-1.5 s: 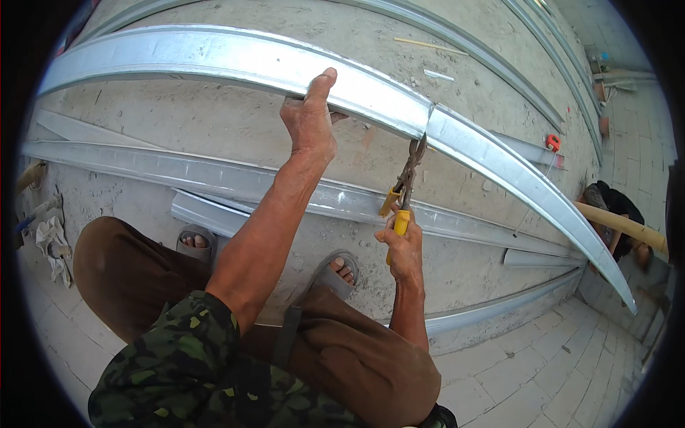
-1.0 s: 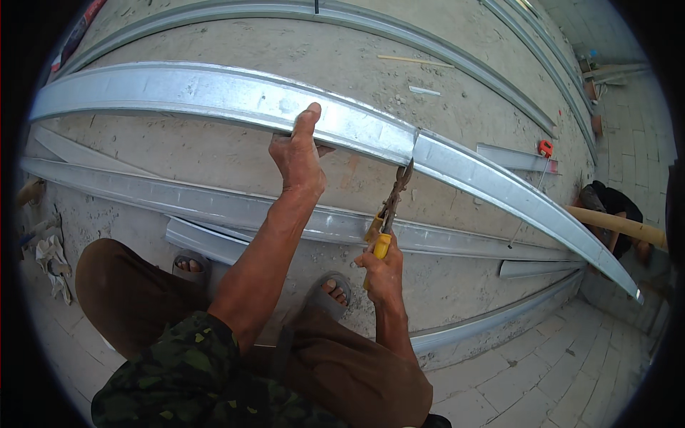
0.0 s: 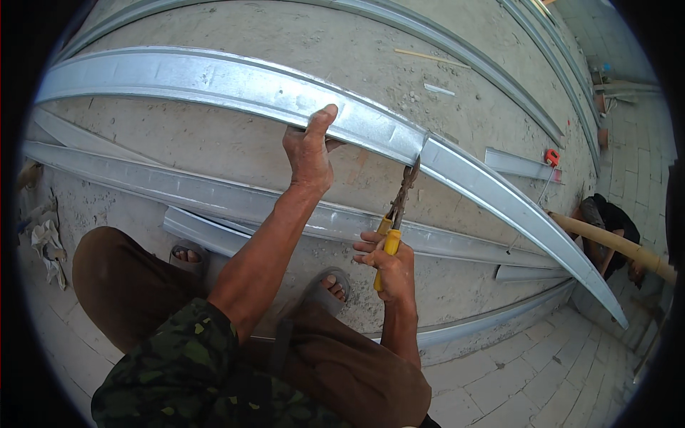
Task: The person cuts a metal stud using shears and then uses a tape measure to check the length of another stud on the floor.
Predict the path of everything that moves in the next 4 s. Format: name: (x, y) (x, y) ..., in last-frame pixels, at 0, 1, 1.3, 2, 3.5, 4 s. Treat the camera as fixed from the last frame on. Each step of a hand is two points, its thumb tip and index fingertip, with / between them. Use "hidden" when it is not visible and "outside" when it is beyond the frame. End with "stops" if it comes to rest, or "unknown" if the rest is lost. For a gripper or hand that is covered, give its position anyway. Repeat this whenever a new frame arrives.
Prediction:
yellow-handled metal shears: (399, 208) (399, 209) (401, 201) (404, 197) (405, 197) (416, 177)
galvanized metal stud: (230, 81) (244, 92) (231, 82) (235, 80) (256, 88) (219, 57)
galvanized metal stud: (519, 212) (537, 231) (542, 226) (540, 222) (535, 214) (562, 231)
left hand: (333, 113)/(323, 103) (342, 122)/(331, 109) (340, 117)/(331, 106) (346, 114)/(336, 106) (352, 112)/(338, 105) (364, 99)/(354, 93)
right hand: (372, 257)/(373, 253) (367, 242)/(397, 225) (373, 233)/(402, 219) (373, 227)/(392, 224) (378, 207)/(395, 219) (393, 198)/(406, 205)

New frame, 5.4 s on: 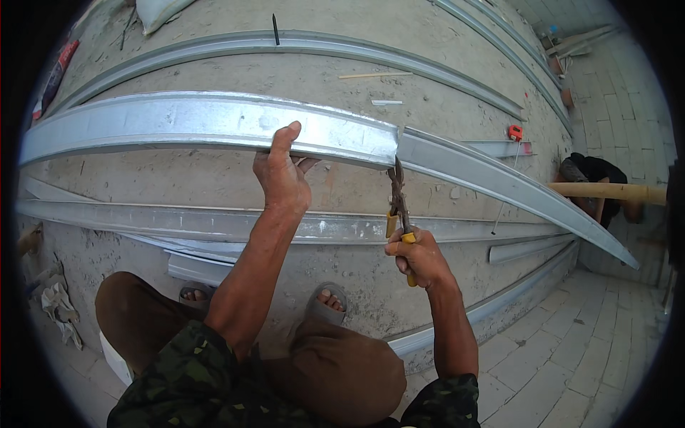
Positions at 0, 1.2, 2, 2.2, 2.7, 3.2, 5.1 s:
yellow-handled metal shears: (400, 208) (389, 215) (398, 200) (403, 200) (378, 217) (383, 215) (352, 227)
galvanized metal stud: (209, 119) (230, 116) (220, 126) (226, 126) (215, 132) (208, 147) (202, 161)
galvanized metal stud: (514, 187) (501, 180) (495, 183) (493, 185) (493, 189) (486, 198) (472, 205)
left hand: (292, 127)/(288, 125) (279, 121)/(275, 120) (276, 128)/(269, 127) (278, 127)/(273, 127) (274, 136)/(271, 136) (271, 155)/(267, 151) (266, 168)/(267, 161)
right hand: (390, 246)/(396, 244) (385, 249)/(392, 246) (387, 235)/(391, 236) (393, 241)/(396, 240) (375, 254)/(380, 255) (389, 247)/(391, 249) (342, 265)/(341, 254)

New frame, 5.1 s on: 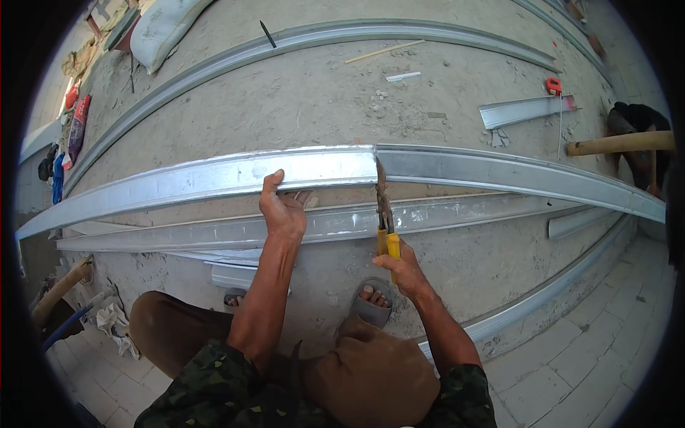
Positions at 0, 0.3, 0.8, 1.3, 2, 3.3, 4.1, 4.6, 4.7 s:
yellow-handled metal shears: (385, 216) (390, 204) (389, 205) (413, 227) (418, 244) hidden (478, 333) stops
galvanized metal stud: (203, 179) (193, 174) (182, 177) (184, 164) (204, 157) (116, 170) (205, 171) (226, 215) (209, 226)
galvanized metal stud: (514, 174) (521, 164) (532, 165) (563, 177) stops
left hand: (278, 170)/(284, 163) (278, 167)/(284, 158) (276, 162)/(281, 153) (280, 143)/(284, 141) (346, 185)/(351, 171) (142, 155)/(157, 180) (166, 180)/(174, 166) (209, 230)/(208, 189) (219, 233)/(220, 195)
right hand: (377, 258)/(378, 246) (381, 255)/(387, 244) (381, 252)/(384, 242) (407, 284)/(398, 265) (400, 306)/(394, 285) (430, 279)/(443, 273) (323, 184)/(356, 138) (190, 237)/(199, 205) (198, 236)/(206, 206)

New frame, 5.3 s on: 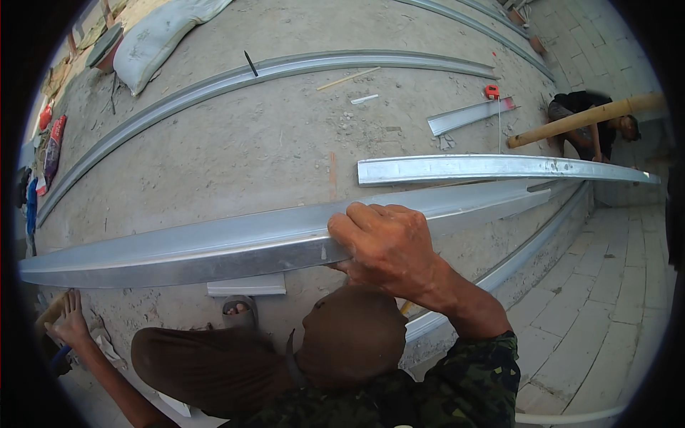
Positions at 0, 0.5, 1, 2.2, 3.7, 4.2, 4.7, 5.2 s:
galvanized metal stud: (289, 242) (285, 266) (160, 277) (196, 296) (331, 251) (323, 237) (312, 242) (276, 282)
left hand: (49, 310)/(66, 300) (85, 260)/(95, 253) (124, 275)/(134, 247) (237, 345)/(259, 325) (85, 255)/(87, 254) (226, 243)/(239, 236) (252, 246)/(267, 240) (174, 307)/(143, 248)
right hand: (348, 241)/(352, 236) (448, 263)/(451, 268) (487, 256)/(495, 247) (239, 287)/(254, 274) (448, 246)/(459, 233) (438, 238)/(461, 220) (328, 257)/(323, 225) (340, 278)/(324, 255)

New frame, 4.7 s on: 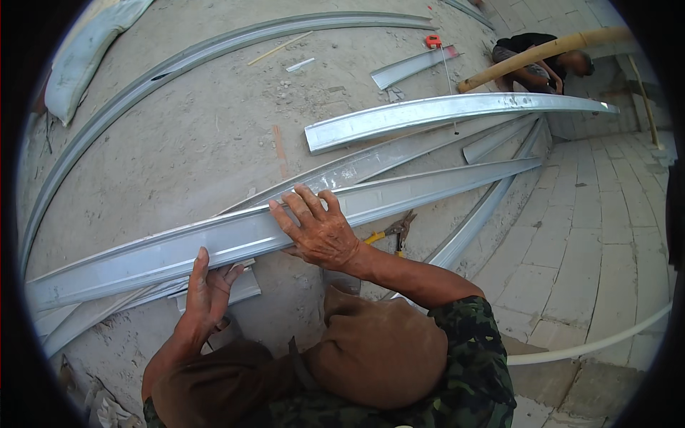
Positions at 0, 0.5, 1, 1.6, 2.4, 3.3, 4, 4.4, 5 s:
galvanized metal stud: (268, 228) (193, 283) (323, 264) (424, 184) (388, 205) (418, 183) (510, 198) stops
left hand: (201, 249)/(218, 239) (140, 346)/(90, 285) (150, 348)/(133, 312) (299, 260)/(286, 217) (362, 184)/(351, 140) (192, 199)/(185, 173) (215, 242)/(221, 210) (162, 222)/(160, 200) (129, 240)/(127, 223)
right hand: (290, 241)/(275, 204) (309, 263)/(285, 240) (327, 265)/(309, 244) (455, 181)/(456, 153) (413, 198)/(400, 200) (423, 178)/(415, 186) (448, 300)/(463, 300) (392, 226)/(404, 220) (404, 105)/(398, 115)

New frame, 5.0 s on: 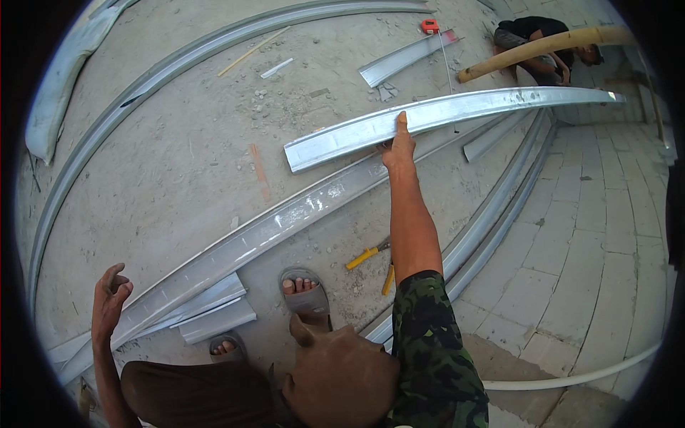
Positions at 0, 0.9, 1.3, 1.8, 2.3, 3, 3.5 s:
galvanized metal stud: (439, 111) (515, 173) (527, 206) (533, 238) (513, 251) (495, 258) (472, 275)
left hand: (127, 288)/(122, 266) (139, 248)/(138, 224) (166, 231)/(166, 209) (204, 235)/(205, 209) (216, 242)/(217, 216) (220, 237)/(220, 213) (219, 234)/(220, 211)
right hand: (401, 114)/(395, 121) (475, 185)/(463, 187) (488, 227)/(482, 237) (484, 277)/(481, 284) (462, 293)/(458, 302) (452, 289)/(449, 297) (437, 300)/(436, 308)

